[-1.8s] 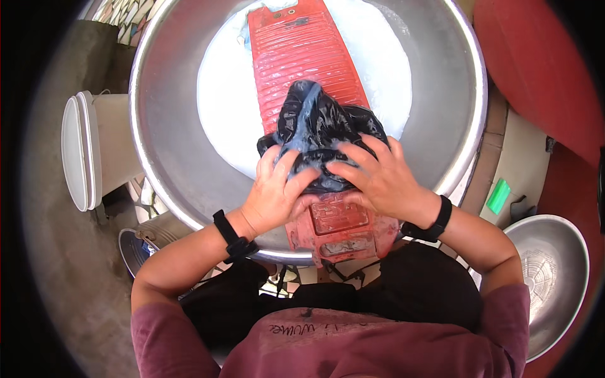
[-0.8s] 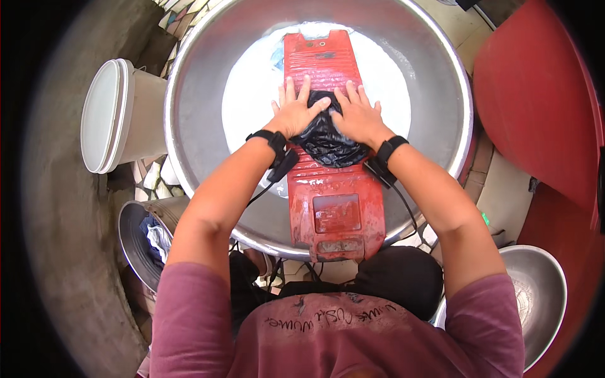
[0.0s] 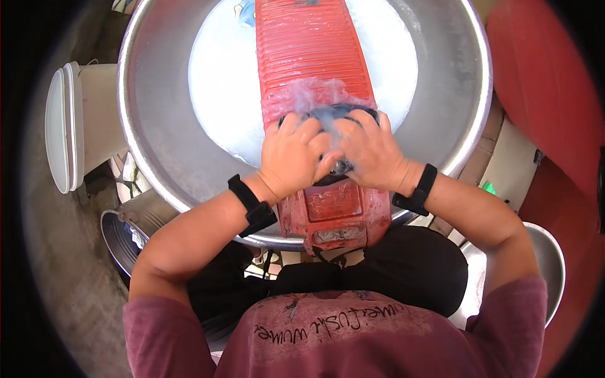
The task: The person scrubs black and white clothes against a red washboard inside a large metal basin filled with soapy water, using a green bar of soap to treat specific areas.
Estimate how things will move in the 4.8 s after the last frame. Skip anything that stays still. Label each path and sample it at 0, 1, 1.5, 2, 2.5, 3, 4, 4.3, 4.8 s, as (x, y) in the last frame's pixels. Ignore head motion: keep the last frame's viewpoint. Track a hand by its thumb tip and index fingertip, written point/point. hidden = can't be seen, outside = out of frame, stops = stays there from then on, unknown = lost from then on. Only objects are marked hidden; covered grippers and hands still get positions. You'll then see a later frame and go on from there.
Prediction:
black garment: (331, 132) (329, 142) (334, 132) (184, 79) (144, 172) (134, 228) stops
white sock: hidden hidden hidden hidden hidden hidden (218, 72) (234, 43) hidden
left hand: (334, 152)/(321, 141) (331, 166)/(319, 146) (333, 121)/(320, 115) (115, 132)/(144, 131) (82, 215)/(88, 214) (269, 146)/(282, 105) (212, 70)/(214, 78) (221, 47)/(222, 50) (265, 96)/(269, 85)
right hand: (345, 162)/(334, 140) (339, 163)/(332, 139) (335, 135)/(331, 111) (341, 53)/outside (354, 55)/(360, 23) (380, 71)/(379, 73) (369, 88)/(364, 88) (370, 98)/(367, 86) (349, 107)/(343, 83)

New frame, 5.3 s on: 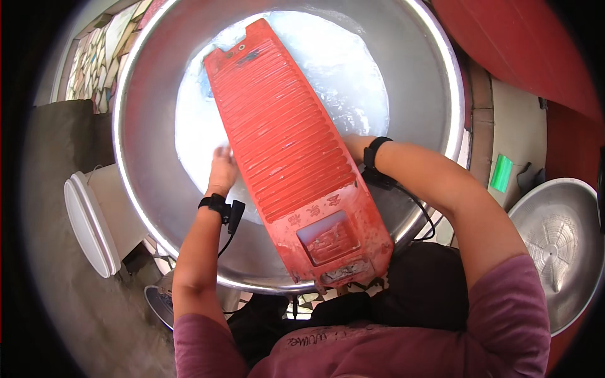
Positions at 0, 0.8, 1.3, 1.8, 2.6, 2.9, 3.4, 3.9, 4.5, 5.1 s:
white sock: hidden (277, 169) (281, 170) (277, 164) (241, 263) (249, 264) (272, 219) (306, 211) (253, 214) (216, 274)
white sock: hidden (357, 103) (323, 152) (317, 150) (318, 187) stops
left hand: (240, 151)/(233, 142) (272, 175)/(267, 154) (273, 190)/(267, 183) (298, 198)/(289, 193) (184, 261)/(195, 235) (230, 205)/(225, 201) (269, 195)/(244, 179) (291, 196)/(289, 175) (239, 179)/(244, 161) (151, 242)/(187, 205)
right hand: (332, 167)/(323, 154) (359, 100)/(356, 105) (336, 167)/(332, 161) (318, 102)/(318, 87) (263, 182)/(262, 179) (254, 204)/(251, 200) (274, 185)/(278, 141) (302, 163)/(318, 134) (250, 210)/(242, 175) (241, 205)/(234, 198)

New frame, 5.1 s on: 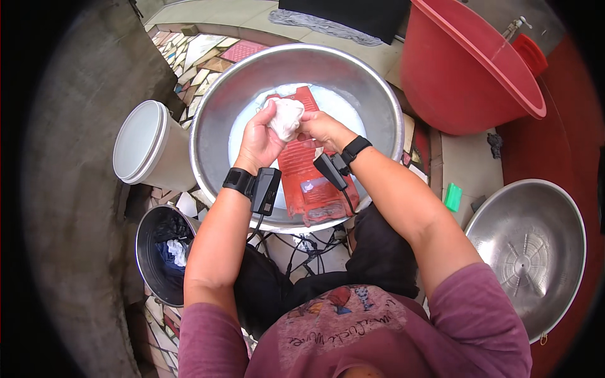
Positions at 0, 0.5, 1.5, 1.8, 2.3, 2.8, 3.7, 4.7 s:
white sock: (285, 117) (295, 127) (282, 122) (278, 115) (279, 102) (281, 119) (285, 157) (285, 157)
white sock: (320, 151) (320, 151) (320, 151) (320, 151) (323, 139) (319, 114) (284, 120) (290, 123)
left hand: (270, 98)/(289, 97) (292, 114)/(307, 113) (257, 122)/(251, 130) (228, 102)/(241, 105) (290, 104)/(286, 111) (307, 140)/(293, 140) (270, 106)/(282, 106) (278, 119)/(285, 119)
right hand: (292, 124)/(289, 122) (295, 116)/(289, 112) (313, 100)/(313, 104) (325, 121)/(326, 123) (328, 153)/(332, 158) (327, 89)/(319, 97) (300, 125)/(288, 105) (304, 103)/(301, 103)

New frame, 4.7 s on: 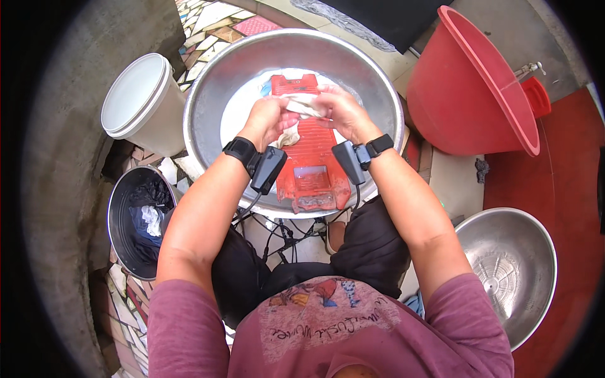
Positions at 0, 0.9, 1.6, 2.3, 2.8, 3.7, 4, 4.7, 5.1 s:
white sock: (302, 105) (312, 120) (317, 116) (319, 103) (327, 111) (327, 114) (322, 113) (320, 115) (316, 114)
left hand: (288, 99)/(294, 101) (315, 109)/(311, 108) (313, 110)/(315, 107) (306, 93)/(314, 91) (317, 100)/(327, 107) (319, 99)/(323, 105) (306, 81)/(316, 86) (318, 87)/(327, 95) (309, 76)/(322, 79)
right hand: (321, 89)/(316, 88) (315, 117)/(324, 113) (324, 112)/(330, 104) (333, 88)/(321, 76) (336, 80)/(324, 71) (335, 80)/(322, 72) (337, 92)/(320, 78) (337, 83)/(319, 80) (334, 84)/(318, 84)

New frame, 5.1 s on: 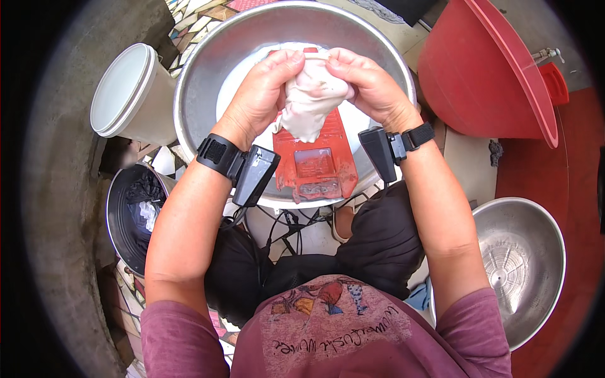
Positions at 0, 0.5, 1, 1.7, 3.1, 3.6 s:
white sock: (310, 96) (293, 69) (293, 72) (306, 107) (296, 119) (289, 123)
green bar of soap: (452, 188) (452, 188) (452, 188) (452, 188) (306, 91) (294, 105)
left hand: (301, 50)/(318, 52) (265, 37)/(295, 39) (240, 48)/(252, 51) (283, 130)/(279, 125) (279, 139)/(284, 130) (276, 143)/(282, 134)
right hand: (333, 58)/(314, 58) (344, 51)/(326, 64) (341, 78)/(342, 74) (430, 134)/(434, 128) (305, 104)/(298, 94) (295, 120)/(285, 108)

